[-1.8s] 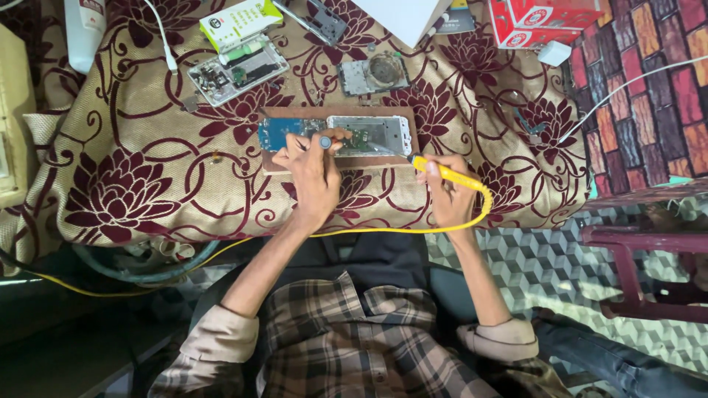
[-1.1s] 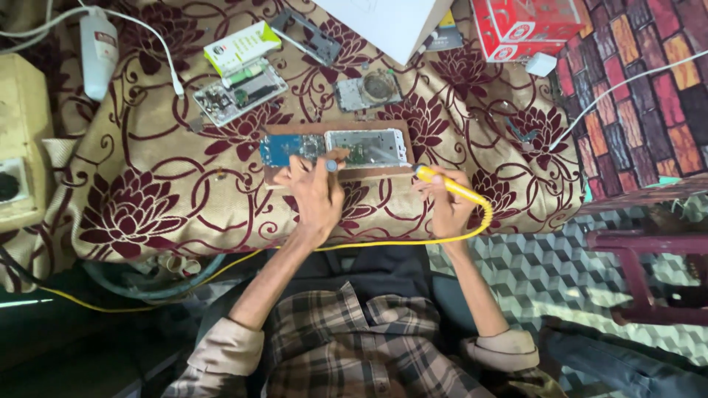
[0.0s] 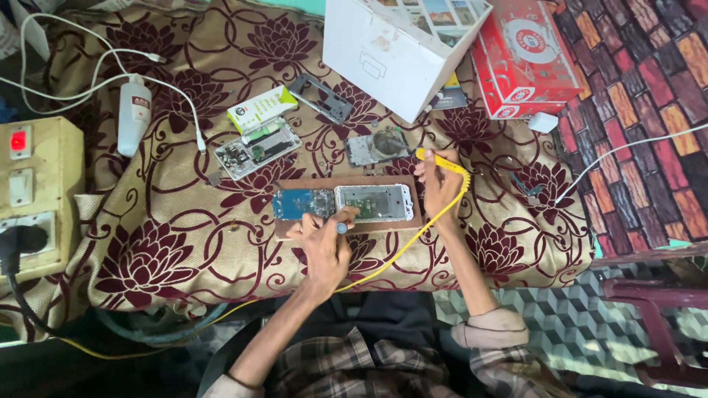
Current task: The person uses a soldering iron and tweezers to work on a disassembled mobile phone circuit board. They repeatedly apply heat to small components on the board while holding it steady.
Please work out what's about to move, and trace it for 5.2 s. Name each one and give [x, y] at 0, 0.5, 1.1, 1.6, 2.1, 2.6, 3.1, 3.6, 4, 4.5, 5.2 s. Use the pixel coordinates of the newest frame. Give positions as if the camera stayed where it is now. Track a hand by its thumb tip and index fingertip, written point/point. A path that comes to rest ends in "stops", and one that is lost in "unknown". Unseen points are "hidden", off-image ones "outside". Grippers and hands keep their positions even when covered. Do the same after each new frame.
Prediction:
yellow soldering iron: [429, 157] [417, 152] [424, 147] [427, 149] [416, 153] [452, 167] [442, 219] [434, 222] [434, 224] [434, 211] [424, 199]
small orange screwdriver with blue cap: [343, 228] [342, 230] [346, 228] [345, 227] [342, 226] [333, 227] [321, 223] [318, 225] [319, 226] [328, 224] [331, 223]
left hand: [338, 235]/[351, 216] [338, 237]/[350, 220] [341, 233]/[353, 216] [341, 234]/[353, 220] [338, 234]/[351, 220] [331, 235]/[340, 224] [325, 226]/[332, 222] [322, 228]/[329, 223] [323, 232]/[331, 224] [331, 228]/[338, 221] [332, 228]/[341, 218]
right hand: [427, 156]/[424, 159] [421, 148]/[419, 157] [424, 144]/[424, 152] [425, 147]/[423, 153] [418, 152]/[416, 155] [457, 176]/[458, 162] [466, 215]/[446, 213] [453, 217]/[435, 216] [451, 217]/[435, 220] [448, 199]/[437, 206] [422, 188]/[430, 202]

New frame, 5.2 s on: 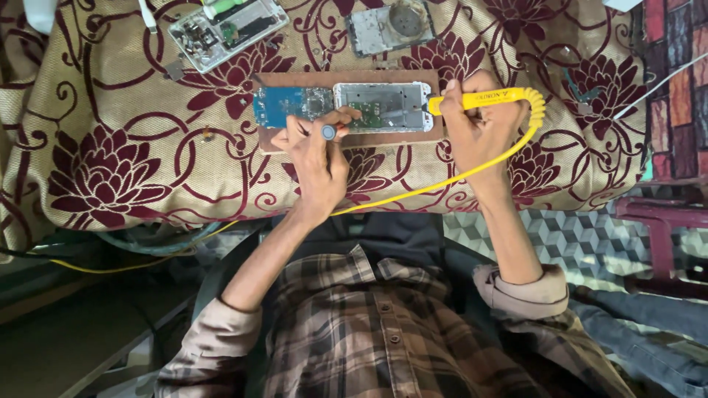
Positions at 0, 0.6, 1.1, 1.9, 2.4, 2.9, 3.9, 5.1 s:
yellow soldering iron: [447, 104] [451, 91] [447, 101] [452, 87] [450, 92] [448, 110] [459, 109] [465, 112]
right hand: [446, 89]/[454, 107] [440, 84]/[440, 86] [437, 95]/[437, 112] [446, 70]/[446, 94] [448, 78]/[446, 95] [449, 88]/[461, 120] [461, 93]/[464, 109] [477, 96]/[472, 110]

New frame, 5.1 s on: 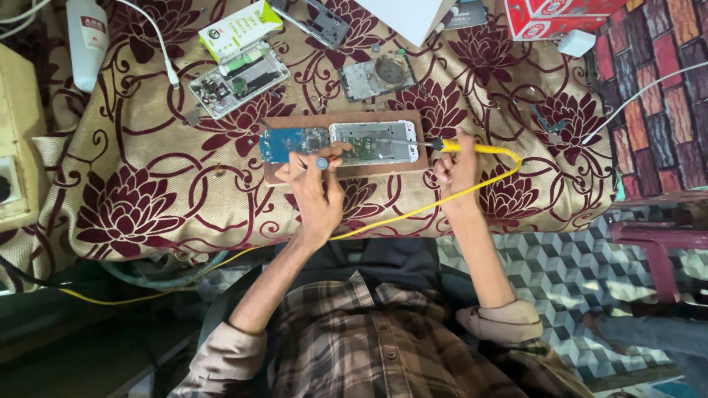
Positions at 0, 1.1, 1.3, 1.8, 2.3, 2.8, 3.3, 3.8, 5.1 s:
yellow soldering iron: [451, 146] [434, 167] [434, 170] [438, 173] [442, 175] [440, 174] [448, 169] [437, 168] [429, 192]
small orange screwdriver with blue cap: [324, 163] [301, 158] [309, 157] [316, 155] [317, 156] [317, 155] [318, 154] [317, 159] [322, 159]
left hand: [331, 165]/[337, 160] [312, 160]/[315, 153] [318, 158]/[323, 152] [322, 161]/[328, 156] [323, 160]/[330, 156] [323, 159]/[330, 156] [322, 161]/[329, 154] [320, 165]/[327, 161] [325, 167]/[334, 158]
right hand: [460, 132]/[457, 144] [443, 166]/[433, 159] [442, 166]/[433, 160] [444, 172]/[439, 164] [452, 171]/[445, 167] [451, 169]/[444, 167] [463, 163]/[452, 165] [449, 166]/[440, 160] [432, 193]/[436, 183]

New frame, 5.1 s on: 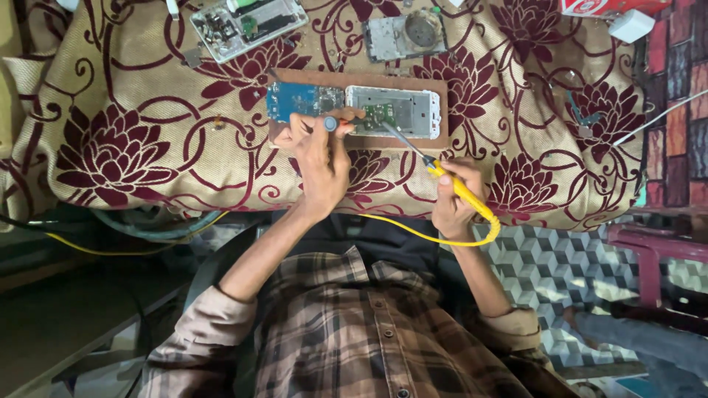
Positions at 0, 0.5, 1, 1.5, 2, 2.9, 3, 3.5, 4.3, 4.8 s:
yellow soldering iron: [440, 172] [453, 157] [439, 163] [443, 159] [445, 123] [452, 117] [451, 119] [456, 122] [461, 130] [467, 146]
right hand: [443, 174]/[449, 164] [469, 164]/[458, 149] [451, 161]/[440, 156] [454, 152]/[445, 151] [451, 105]/[460, 129] [458, 100]/[466, 127] [459, 106]/[461, 131] [466, 108]/[455, 121] [474, 123]/[459, 129] [484, 142]/[468, 141]

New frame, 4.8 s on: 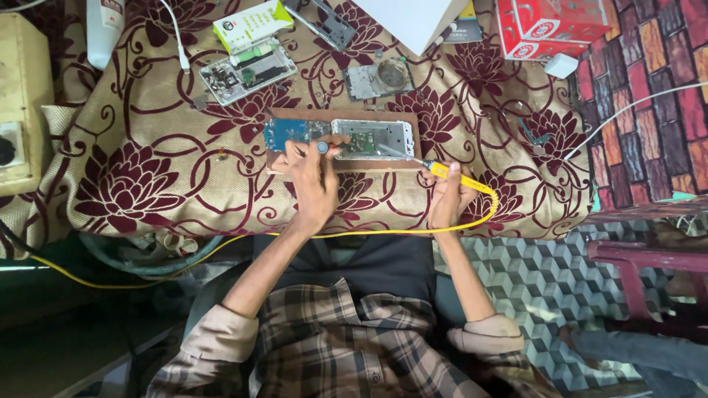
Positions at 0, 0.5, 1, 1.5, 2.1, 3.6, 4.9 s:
yellow soldering iron: [442, 171] [435, 175] [433, 180] [438, 179] [437, 182] [449, 165] [454, 126]
right hand: [457, 166]/[443, 167] [447, 171]/[436, 171] [442, 177]/[437, 176] [443, 178]/[442, 171] [441, 182]/[442, 173] [464, 162]/[447, 164] [457, 125]/[458, 120]

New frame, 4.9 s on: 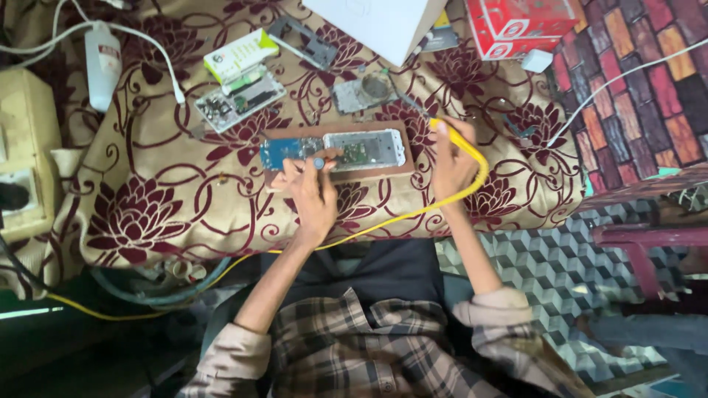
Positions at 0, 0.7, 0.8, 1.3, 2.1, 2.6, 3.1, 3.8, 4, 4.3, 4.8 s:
yellow soldering iron: [441, 128] [411, 104] [417, 105] [412, 97] [409, 98] [410, 102] [418, 107] [434, 162] [431, 169] [430, 171] [429, 177]
small orange screwdriver with blue cap: [321, 163] [326, 166] [327, 166] [329, 166] [326, 167] [324, 167] [320, 168] [316, 174] [313, 176] [310, 181] [311, 185]
left hand: [326, 167]/[333, 158] [329, 172]/[335, 166] [330, 172]/[335, 166] [330, 173]/[335, 169] [329, 173]/[337, 161] [327, 174]/[333, 166] [325, 172]/[332, 164] [320, 179]/[328, 170] [320, 179]/[326, 169] [318, 181]/[323, 176] [318, 190]/[324, 184]
right hand: [444, 128]/[445, 122] [411, 97]/[410, 106] [418, 98]/[420, 108] [409, 93]/[408, 98] [404, 94]/[404, 100] [406, 96]/[404, 97] [416, 107]/[414, 98] [447, 151]/[432, 162] [441, 160]/[428, 165] [442, 165]/[425, 168] [441, 169]/[426, 172]

